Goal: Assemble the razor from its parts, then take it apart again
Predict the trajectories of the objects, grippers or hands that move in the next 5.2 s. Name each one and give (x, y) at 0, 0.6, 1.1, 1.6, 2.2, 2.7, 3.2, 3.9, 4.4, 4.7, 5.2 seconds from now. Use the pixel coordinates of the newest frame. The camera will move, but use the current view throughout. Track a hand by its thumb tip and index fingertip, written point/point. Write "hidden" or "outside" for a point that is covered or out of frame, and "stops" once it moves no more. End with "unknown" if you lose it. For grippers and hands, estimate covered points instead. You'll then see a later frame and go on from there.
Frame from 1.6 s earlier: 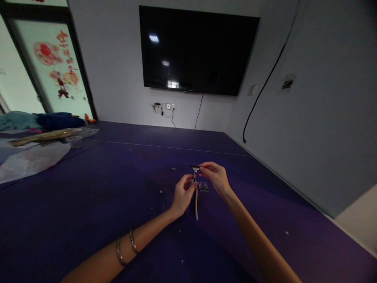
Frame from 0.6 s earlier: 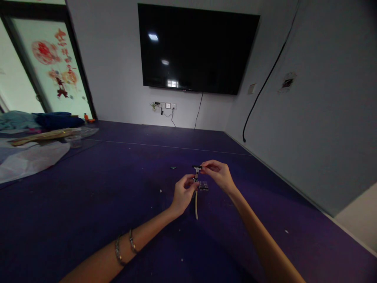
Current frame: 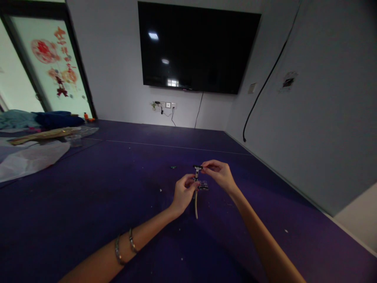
grey and black razor: (196, 179) (196, 178) (190, 170) (189, 170) (189, 175) (189, 189) stops
left hand: (200, 182)/(198, 178) (200, 181)/(198, 176) (194, 172)/(194, 167) (191, 166)/(196, 163) (181, 168)/(182, 166) (170, 166)/(172, 164) (172, 167)/(174, 167) (165, 170)/(167, 169) (171, 168)/(172, 166) (172, 168)/(174, 169) (175, 164)/(177, 165)
right hand: (203, 169)/(204, 167) (203, 167)/(203, 166) (206, 164)/(204, 162) (192, 176)/(192, 181) (190, 181)/(191, 188) (190, 192)/(193, 196) (188, 193)/(192, 197) (208, 181)/(206, 177) stops

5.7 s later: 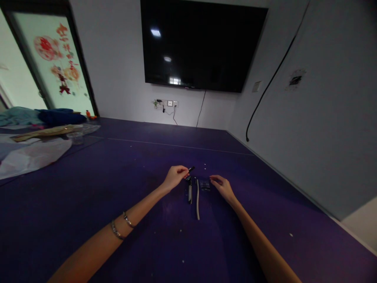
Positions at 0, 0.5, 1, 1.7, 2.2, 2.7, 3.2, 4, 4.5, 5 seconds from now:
small dark razor cartridge: (191, 169) (197, 175) (200, 178) (198, 177) (194, 169) (203, 168) (209, 181) (208, 184) stops
left hand: (189, 171)/(190, 173) (194, 177)/(195, 178) (197, 182)/(199, 181) (197, 180)/(198, 180) (193, 171)/(193, 170) (196, 181)/(197, 177) (204, 190)/(205, 184) (204, 190)/(205, 188) stops
right hand: (212, 181)/(209, 178) (207, 174)/(204, 171) (202, 176)/(201, 175) (200, 178)/(196, 177) (198, 174)/(196, 171) (207, 170)/(205, 169) (213, 180)/(210, 181) (211, 184)/(207, 184) stops

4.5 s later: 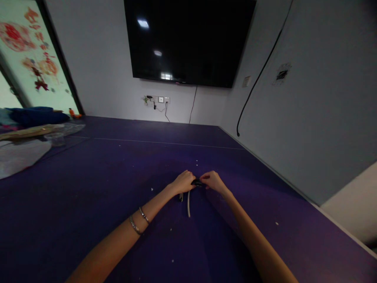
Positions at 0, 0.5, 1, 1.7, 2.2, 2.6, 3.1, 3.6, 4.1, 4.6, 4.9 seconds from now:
grey and black razor: (181, 197) (181, 197) (181, 197) (181, 197) (181, 197) (181, 197) (180, 190) (182, 191) (217, 201) (244, 194) (244, 193)
left hand: (195, 186)/(196, 184) (195, 186)/(195, 184) (195, 185)/(194, 185) (196, 186)/(198, 183) (185, 179)/(184, 179) (186, 190)/(180, 191) (182, 189)/(178, 191) (185, 190)/(180, 191) (197, 195)/(189, 201) (191, 194)/(186, 196) (189, 194)/(186, 197)
right hand: (202, 180)/(199, 181) (201, 181)/(198, 182) (204, 181)/(199, 181) (208, 177)/(204, 173) (212, 175)/(208, 173) (212, 176)/(207, 175) (213, 175)/(208, 174) (195, 178)/(192, 175) (214, 190)/(211, 186) (242, 189)/(239, 188) (242, 190)/(239, 191)

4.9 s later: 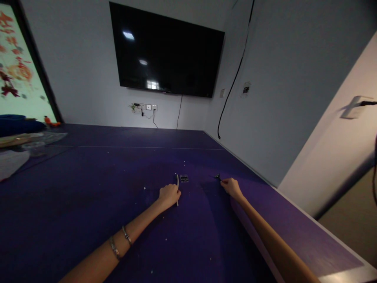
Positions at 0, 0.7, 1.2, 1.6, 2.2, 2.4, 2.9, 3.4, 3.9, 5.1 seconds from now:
long curved beige handle: (178, 190) (191, 188) (227, 179) (230, 186) (226, 185) stops
clear tray of razor cartridges: (184, 179) (184, 179) (184, 179) (184, 179) (184, 178) (189, 180) (202, 188) (237, 181) (235, 185) (234, 185)
left hand: (178, 190)/(176, 194) (194, 192)/(190, 193) (184, 182)/(183, 181) (182, 182)/(181, 175) (184, 182)/(184, 175) (190, 183)/(189, 174) (201, 194)/(201, 178) (180, 185)/(179, 178) (179, 185)/(179, 179) (161, 182)/(160, 176)
right hand: (222, 183)/(221, 185) (191, 181)/(192, 178) (225, 174)/(224, 175) (228, 182)/(226, 182) (228, 179)/(227, 180) (218, 180)/(215, 177) (205, 195)/(201, 183) (238, 185)/(234, 177) (239, 189)/(232, 180) (196, 180)/(193, 173)

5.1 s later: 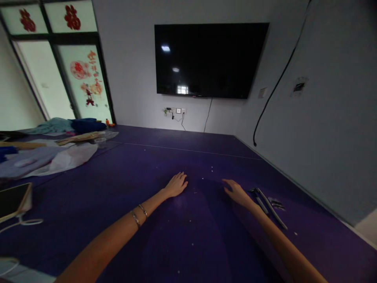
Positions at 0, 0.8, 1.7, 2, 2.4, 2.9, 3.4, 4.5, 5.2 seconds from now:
grey and black razor: (260, 201) (260, 201) (260, 201) (260, 201) (260, 201) (260, 201) (233, 185) (195, 185) (192, 186)
left hand: (188, 183)/(187, 177) (180, 183)/(180, 178) (180, 183)/(180, 178) (180, 183)/(180, 178) (180, 182)/(180, 177) (179, 182)/(180, 177) (207, 183)/(208, 187) (197, 178)/(194, 183) (194, 182)/(191, 184)
right hand: (225, 188)/(222, 180) (221, 193)/(219, 188) (222, 193)/(219, 187) (238, 186)/(235, 181) (263, 199)/(262, 199) (261, 204)/(260, 204) (236, 189)/(234, 191) (231, 191)/(230, 195) (269, 205)/(270, 207)

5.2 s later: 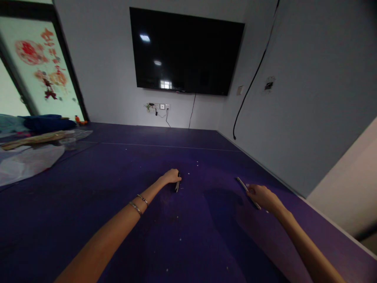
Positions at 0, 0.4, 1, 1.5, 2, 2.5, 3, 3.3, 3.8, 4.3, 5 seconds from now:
long curved beige handle: (249, 193) (249, 193) (220, 187) (189, 184) stops
clear tray of razor cartridges: (252, 189) (252, 189) (252, 189) (252, 189) (252, 189) (253, 188) (254, 188) (255, 189) (252, 187) (207, 177) (197, 180)
left hand: (180, 179)/(178, 181) (180, 183)/(175, 186) (179, 183)/(177, 186) (180, 183)/(177, 186) (181, 181)/(177, 185) (168, 171)/(166, 177) stops
right hand: (247, 192)/(247, 193) (248, 193)/(253, 198) (219, 187)/(221, 194) (188, 184)/(191, 186) (189, 183)/(192, 187) (238, 179)/(239, 176) (249, 190)/(249, 182) (251, 191)/(249, 183) (248, 188)/(248, 179) (205, 180)/(206, 168) (195, 184)/(196, 172)

